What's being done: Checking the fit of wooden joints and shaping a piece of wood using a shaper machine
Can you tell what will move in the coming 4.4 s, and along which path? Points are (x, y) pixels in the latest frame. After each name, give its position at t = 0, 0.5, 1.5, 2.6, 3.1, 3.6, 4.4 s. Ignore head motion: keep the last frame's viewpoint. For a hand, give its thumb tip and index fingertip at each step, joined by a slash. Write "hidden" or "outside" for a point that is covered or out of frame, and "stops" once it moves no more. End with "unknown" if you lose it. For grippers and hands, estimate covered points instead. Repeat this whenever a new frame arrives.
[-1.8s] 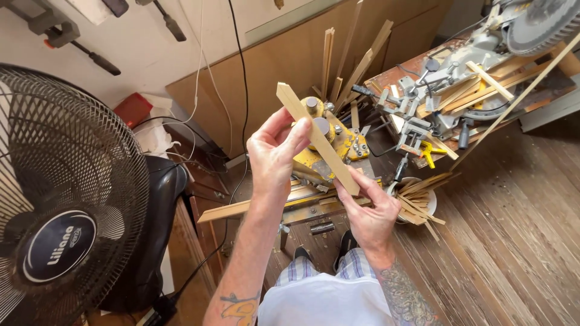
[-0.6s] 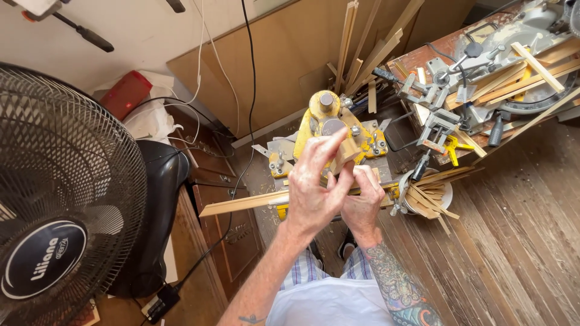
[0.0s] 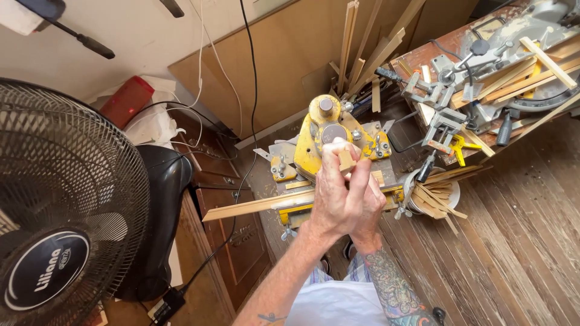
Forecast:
short mitered wooden strip: (344, 160) (344, 159) (324, 183) (483, 139) (461, 151) (541, 118) (407, 157)
short mitered wooden strip: (350, 158) (350, 158) (330, 180) (527, 87) (549, 47) outside (454, 152)
short mitered wooden strip: (547, 62) (547, 62) (547, 62) (547, 62) (562, 43) (563, 55) (418, 154)
left hand: (363, 161)/(357, 159) (347, 166)/(359, 158) (298, 166)/(317, 165) (486, 121)/(476, 112) (477, 153)/(458, 141) (555, 117)/(535, 100) (414, 174)/(407, 148)
right hand: (330, 184)/(340, 181) (331, 182)/(341, 183) (345, 217)/(359, 212) (533, 112)/(535, 101) (562, 60)/(566, 59) (563, 72)/(566, 58) (402, 174)/(403, 159)

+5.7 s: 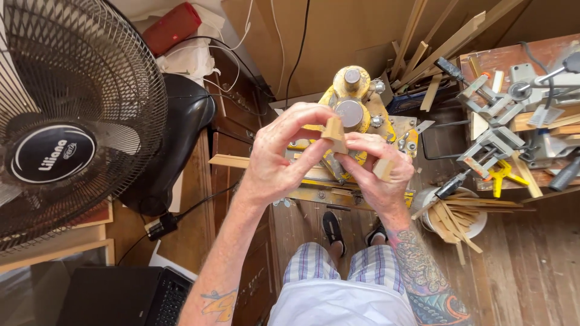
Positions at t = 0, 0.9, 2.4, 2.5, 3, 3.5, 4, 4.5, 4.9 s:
short mitered wooden strip: (332, 136) (330, 133) (339, 156) (339, 157) (341, 178) (342, 185) (340, 188) (376, 216) (557, 193)
short mitered wooden strip: (383, 168) (380, 172) (389, 245) (383, 246) (440, 191) (444, 171) (432, 181) (453, 230) outside
short mitered wooden strip: (341, 141) (337, 139) (342, 157) (343, 158) (344, 178) (344, 187) (342, 190) (383, 219) (575, 192)
left hand: (332, 144)/(337, 114) (328, 142)/(332, 115) (321, 128)/(341, 88) (322, 129)/(342, 89) (339, 136)/(340, 109) (334, 122)/(337, 98) (331, 125)/(330, 100) (373, 177)/(366, 152) (575, 176)/(567, 126)
right hand: (334, 152)/(345, 145) (331, 153)/(340, 145) (345, 188)/(357, 183) (344, 189)/(357, 185) (346, 198)/(358, 175) (347, 197)/(362, 177) (344, 202)/(355, 177) (376, 231)/(387, 215) (525, 207)/(528, 194)

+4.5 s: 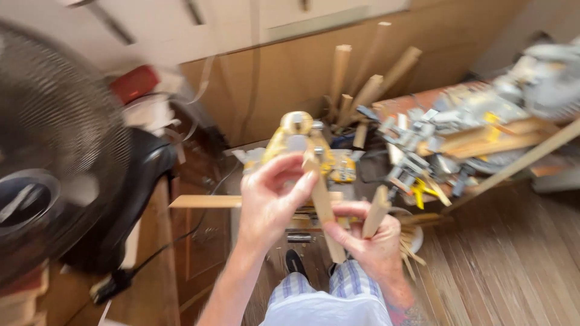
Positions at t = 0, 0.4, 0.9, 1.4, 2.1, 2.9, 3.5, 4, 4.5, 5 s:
short mitered wooden strip: (324, 206) (433, 183) (532, 124) (513, 157) (523, 157) (507, 121) (494, 138) stops
short mitered wooden strip: (376, 212) (460, 191) (543, 133) (527, 165) (554, 168) (495, 124) (451, 166) (343, 227) (329, 224) (346, 222)
short mitered wooden strip: (327, 204) (436, 183) (533, 126) (514, 159) (525, 159) (509, 122) (496, 139) stops
short mitered wooden strip: hidden hidden hidden hidden (497, 126) (445, 175) (411, 182) (293, 231) (286, 222) (313, 222)
left hand: (316, 177)/(310, 162) (439, 168)/(430, 140) (485, 144)/(486, 140) (461, 149)/(468, 134) (476, 147)/(477, 133) (439, 194)/(431, 187) (417, 209)/(403, 195) (303, 237)/(305, 223) (290, 230)/(299, 213) (315, 230)/(321, 211)
right hand: (326, 225)/(332, 210) (424, 198)/(425, 190) (517, 138)/(526, 137) (509, 167)/(514, 163) (518, 164)/(524, 161) (493, 138)/(501, 133) (442, 178)/(434, 161) (347, 230)/(338, 210) (319, 238)/(332, 215) (335, 234)/(349, 211)

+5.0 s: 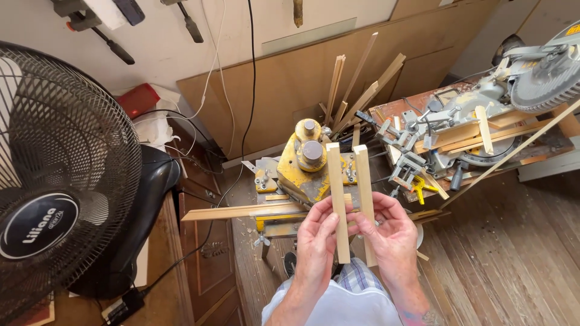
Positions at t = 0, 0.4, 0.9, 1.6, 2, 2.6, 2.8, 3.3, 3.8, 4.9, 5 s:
short mitered wooden strip: (365, 205) (377, 204) (377, 208) (379, 207) (386, 205) (384, 211) (383, 214) (388, 217) (381, 217) (416, 214) (406, 206)
short mitered wooden strip: (338, 203) (359, 211) (364, 211) (363, 210) (355, 206) (368, 212) (369, 214) (373, 218) (374, 215) (368, 214) (369, 213)
left hand: (337, 214)/(339, 197) (363, 217)/(360, 206) (373, 220)/(367, 212) (373, 220)/(368, 206) (346, 203)/(363, 183) (377, 222)/(371, 206) (376, 222)/(369, 206) (382, 225)/(371, 207) (377, 228)/(379, 190) (367, 208)/(373, 181) (366, 207)/(372, 180)
right hand: (357, 216)/(366, 194) (372, 214)/(377, 197) (379, 219)/(377, 201) (377, 235)/(384, 203) (386, 234)/(393, 205) (383, 236)/(399, 212) (382, 237)/(396, 212) (384, 239)/(400, 218) (381, 233)/(397, 226) (404, 229)/(416, 233) (401, 233)/(410, 237)

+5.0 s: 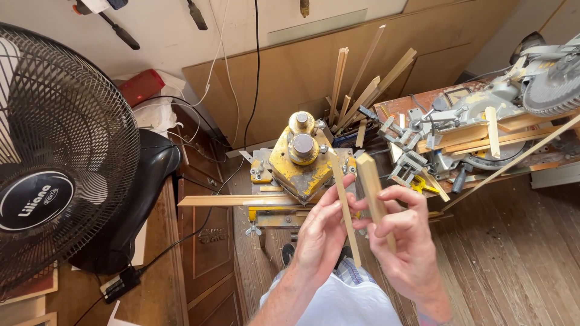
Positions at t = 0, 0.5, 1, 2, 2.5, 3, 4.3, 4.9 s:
short mitered wooden strip: (376, 203) (379, 218) (356, 211) (359, 235) (362, 251) (365, 255) (364, 267) (358, 265)
short mitered wooden strip: (345, 208) (348, 213) (346, 209) (348, 242) (351, 254) (353, 260) (348, 270) (344, 268)
left hand: (341, 202)/(352, 176) (345, 206)/(346, 186) (343, 212)/(344, 195) (343, 224)/(364, 206) (343, 241)/(368, 216) (345, 250)/(376, 224) (335, 264)/(375, 267) (332, 266)/(367, 248)
right hand: (370, 229)/(376, 235) (376, 218)/(393, 203) (349, 216)/(365, 213) (372, 207)/(372, 166) (371, 210)/(369, 181) (377, 215)/(377, 190) (366, 241)/(375, 214) (366, 241)/(372, 209)

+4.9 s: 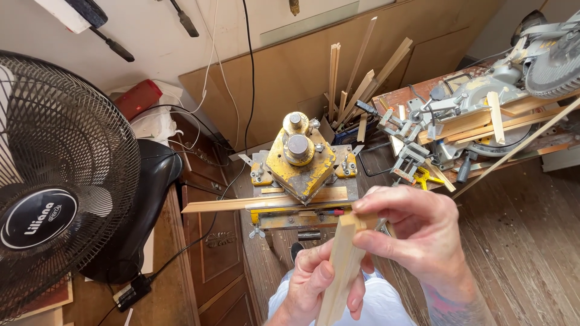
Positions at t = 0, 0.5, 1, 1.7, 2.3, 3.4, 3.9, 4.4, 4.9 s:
short mitered wooden strip: (352, 264) (345, 254) (341, 254) (285, 187) (267, 195) (278, 220) (325, 267) (331, 270) (331, 272)
short mitered wooden strip: (338, 269) (329, 256) (326, 255) (272, 194) (253, 205) (264, 232) (310, 271) (314, 273) (314, 277)
left hand: (328, 267)/(364, 246) (318, 250)/(347, 243) (317, 237)/(345, 231) (250, 171)/(265, 154) (231, 198)/(248, 175) (247, 237)/(245, 214) (301, 272)/(319, 252) (307, 282)/(312, 252) (304, 284)/(332, 255)
right hand: (357, 241)/(361, 209) (342, 219)/(370, 203) (333, 201)/(340, 187) (330, 231)/(328, 218) (308, 265)/(315, 241) (313, 283)/(314, 254) (299, 256)/(293, 223) (313, 263)/(326, 225) (319, 256)/(328, 216)

